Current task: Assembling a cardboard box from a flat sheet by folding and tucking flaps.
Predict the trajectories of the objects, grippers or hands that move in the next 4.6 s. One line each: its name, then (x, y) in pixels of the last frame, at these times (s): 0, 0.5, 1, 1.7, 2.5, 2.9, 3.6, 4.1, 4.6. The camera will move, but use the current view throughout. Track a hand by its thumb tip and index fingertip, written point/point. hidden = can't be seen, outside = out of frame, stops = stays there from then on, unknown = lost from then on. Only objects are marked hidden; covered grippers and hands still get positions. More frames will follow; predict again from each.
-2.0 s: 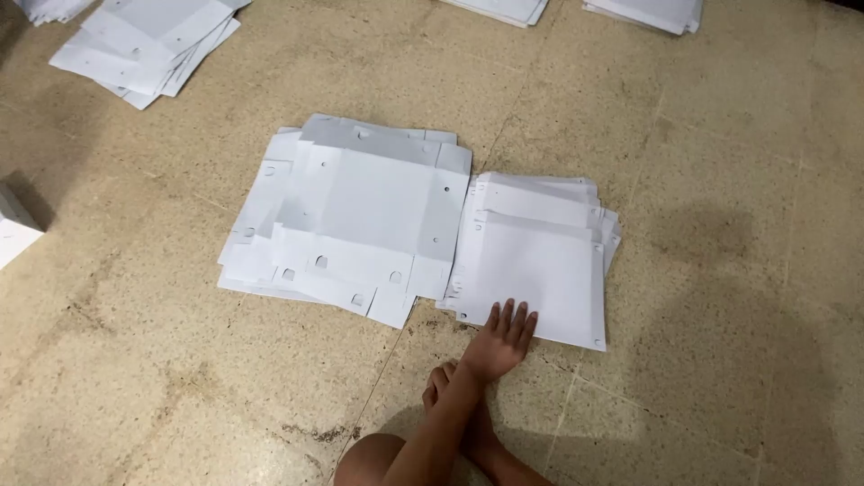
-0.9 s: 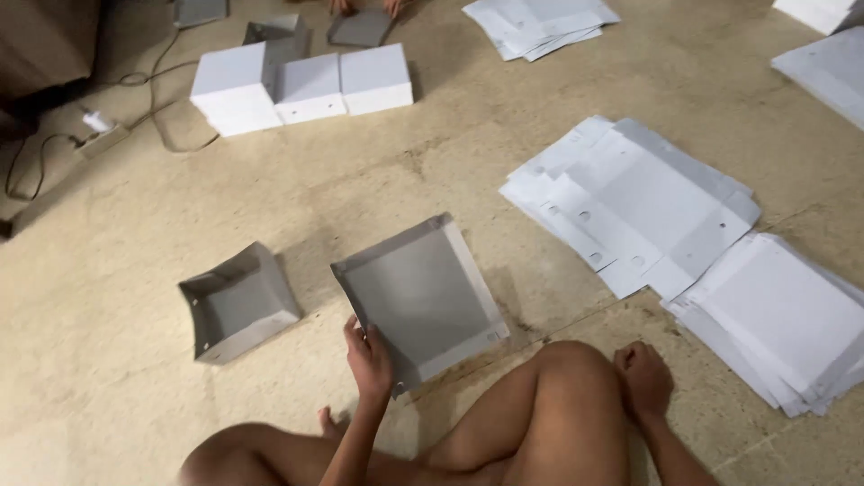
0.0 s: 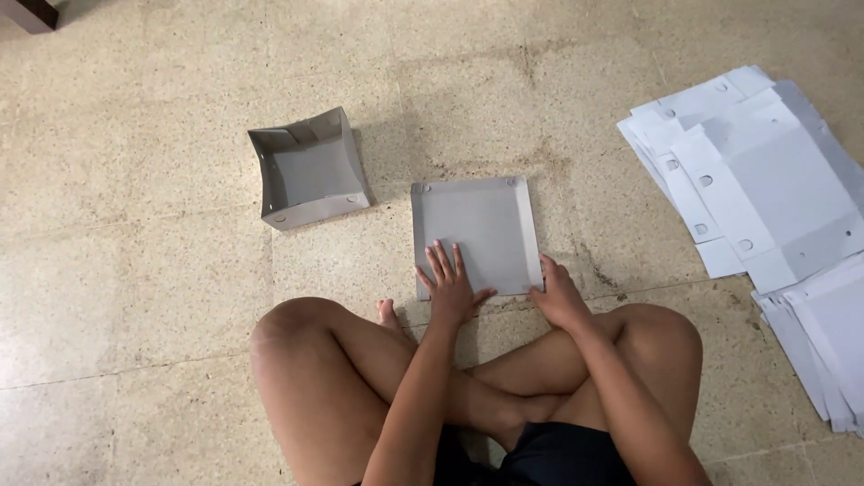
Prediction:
left hand: (494, 291)/(454, 247) (497, 293)/(455, 250) (511, 284)/(480, 251) (504, 291)/(508, 256) (506, 291)/(505, 258) (507, 293)/(505, 259) (507, 295)/(505, 260) (497, 273)/(499, 255) (415, 274)/(399, 275)
right hand: (530, 288)/(544, 256) (508, 298)/(521, 263) (517, 279)/(512, 271) (511, 226)/(510, 196) (517, 288)/(514, 286) (520, 247)/(518, 246) (524, 211)/(523, 209) (506, 282)/(511, 255) (506, 288)/(513, 255)

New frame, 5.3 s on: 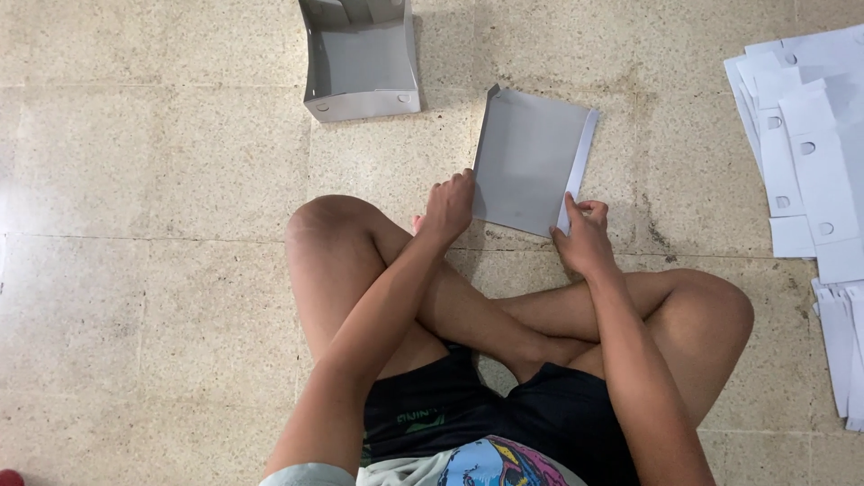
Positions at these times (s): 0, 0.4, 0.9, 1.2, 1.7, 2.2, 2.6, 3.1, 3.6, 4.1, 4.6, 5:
left hand: (467, 196)/(464, 183) (478, 206)/(471, 180) (478, 201)/(475, 186) (476, 204)/(475, 194) (487, 201)/(484, 198) (483, 206)/(478, 202) (474, 216)/(481, 214) (483, 199)/(480, 183) (488, 189)/(489, 189) (475, 189)/(481, 181) (489, 205)/(485, 176) (469, 204)/(475, 200)
right hand: (553, 230)/(569, 199) (554, 231)/(569, 200) (558, 231)/(570, 205) (559, 225)/(572, 200) (504, 174)/(505, 169) (488, 162)/(487, 157) (489, 129)/(491, 128) (490, 111)/(492, 114) (613, 225)/(616, 208) (579, 224)/(578, 192) (568, 224)/(589, 195) (590, 227)/(585, 215)

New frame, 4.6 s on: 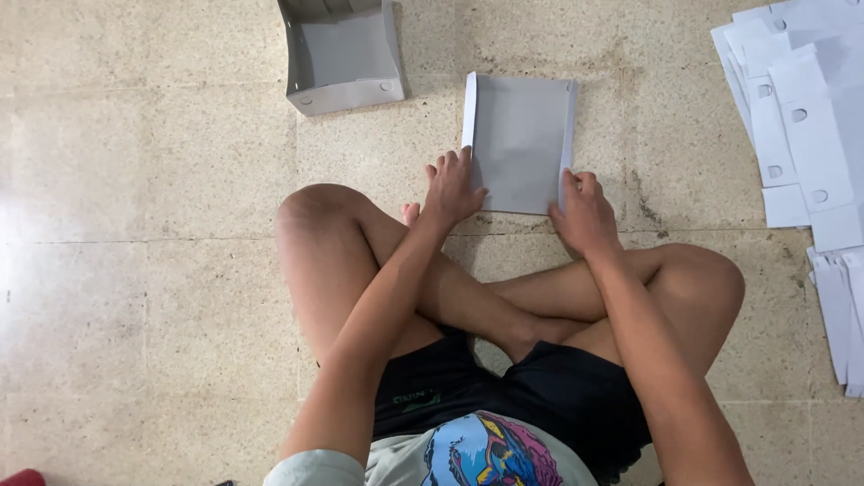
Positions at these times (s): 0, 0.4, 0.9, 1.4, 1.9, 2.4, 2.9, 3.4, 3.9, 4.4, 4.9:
grey and white cardboard lid sheet: (518, 144) (517, 146) (513, 138) (513, 141) (514, 140) (516, 135) (510, 133) (515, 138) (505, 137) (538, 154) (526, 148)
left hand: (471, 190)/(466, 161) (450, 191)/(456, 186) (444, 189)/(452, 186) (439, 174)/(450, 173) (455, 204)/(453, 186) (455, 185)/(457, 169) (473, 207)/(499, 178) (480, 192)/(484, 154) (486, 219)/(504, 198) (503, 237)/(504, 200) (468, 202)/(470, 184)
right hand: (550, 205)/(570, 174) (572, 207)/(567, 194) (575, 205)/(571, 194) (571, 199)/(569, 198) (551, 214)/(565, 203) (552, 196)/(551, 173) (539, 212)/(521, 186) (572, 206)/(587, 182) (563, 197)/(564, 177) (554, 216)/(557, 185) (575, 228)/(582, 189)

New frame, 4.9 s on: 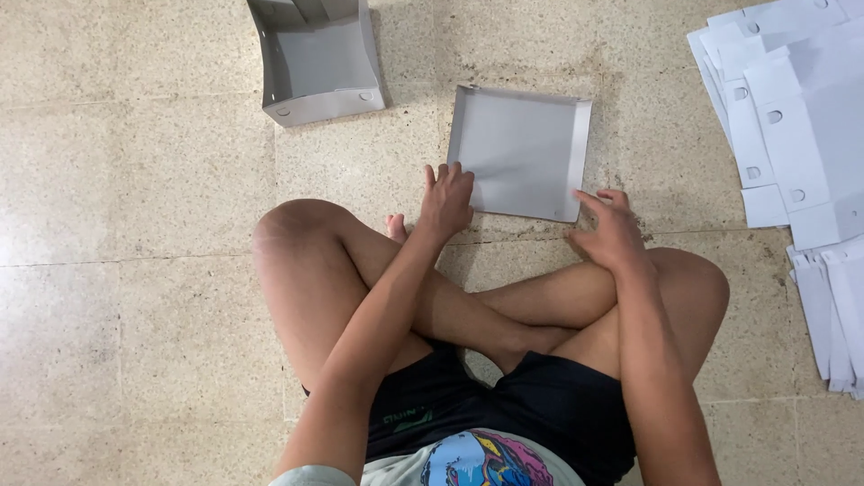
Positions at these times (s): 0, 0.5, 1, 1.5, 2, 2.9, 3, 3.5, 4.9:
left hand: (461, 208)/(463, 190) (451, 201)/(456, 199) (443, 191)/(451, 185) (456, 206)/(459, 198) (460, 205)/(458, 199) (494, 225)/(510, 200) (496, 225)/(516, 203) (503, 219)/(512, 208) (489, 246)/(522, 209)
right hand: (570, 234)/(576, 194) (578, 214)/(573, 209) (574, 220)/(575, 208) (558, 234)/(571, 201) (566, 217)/(566, 217) (577, 193)/(580, 191) (574, 194)/(580, 188) (557, 196)/(559, 191) (584, 181)/(584, 182)

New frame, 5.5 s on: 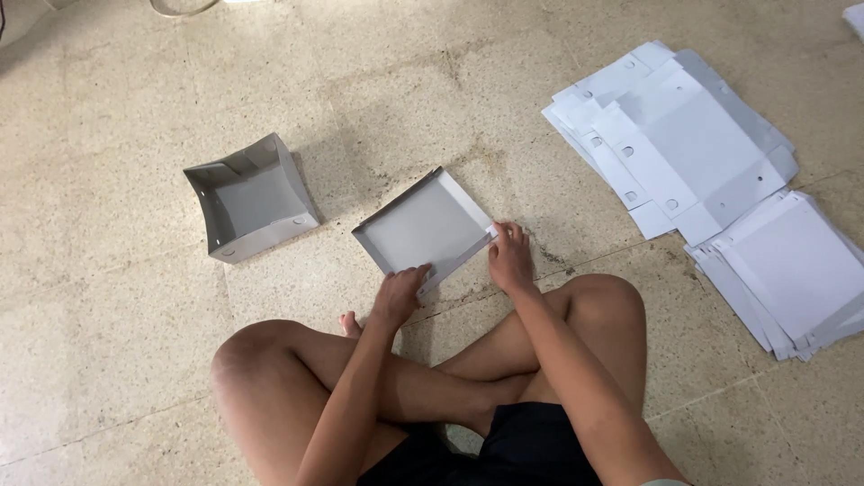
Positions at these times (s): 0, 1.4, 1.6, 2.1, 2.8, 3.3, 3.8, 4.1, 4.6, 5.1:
grey and white cardboard lid sheet: (425, 232) (431, 223) (437, 213) (436, 214) (432, 211) (433, 210) (430, 207) (429, 208) (429, 213) (426, 221)
left hand: (416, 307)/(430, 268) (391, 284)/(397, 279) (390, 266)/(395, 263) (388, 259)/(390, 261) (386, 259)/(386, 251) (396, 258)/(386, 245) (397, 258)/(385, 242) (399, 262)/(385, 250) (396, 266)/(389, 262) (390, 273)/(393, 268)
right hand: (494, 244)/(494, 226) (488, 254)/(488, 257) (486, 254)/(486, 256) (486, 253)/(488, 254) (481, 253)/(483, 236) (479, 252)/(490, 232) (478, 249)/(484, 235) (479, 249)/(482, 237) (473, 252)/(482, 241) (470, 256)/(476, 247)

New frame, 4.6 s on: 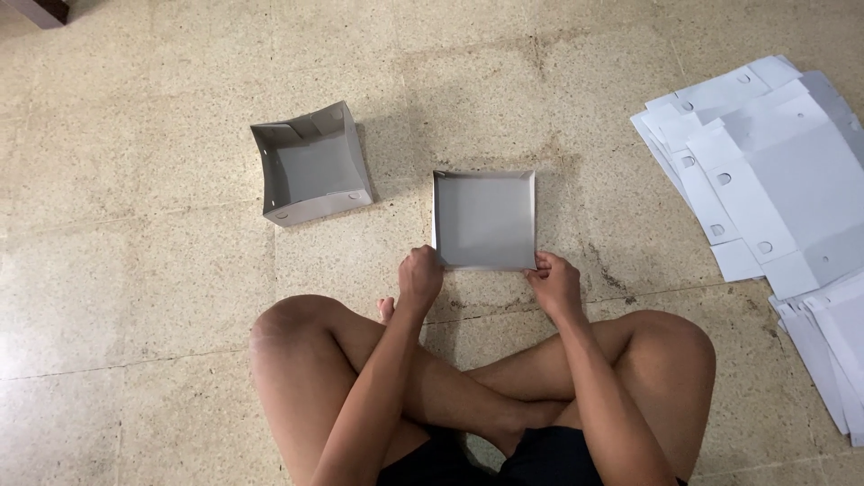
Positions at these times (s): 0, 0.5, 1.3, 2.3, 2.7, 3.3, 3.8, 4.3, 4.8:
grey and white cardboard lid sheet: (485, 221) (480, 230) (477, 227) (479, 230) (479, 226) (494, 258) (474, 277) stops
left hand: (439, 270)/(433, 264) (432, 275)/(436, 271) (434, 273)/(429, 269) (431, 275)/(436, 274) (430, 272)/(436, 267) (474, 306)/(473, 305) (483, 363)/(487, 347) (480, 353)/(487, 340) (480, 356)/(481, 346)
right hand: (525, 272)/(536, 261) (522, 277)/(529, 267) (525, 273)/(531, 265) (523, 278)/(533, 270) (521, 273)/(531, 267) (534, 326)/(543, 307) (487, 339)/(493, 334) (495, 346)/(496, 341) (497, 350)/(497, 354)

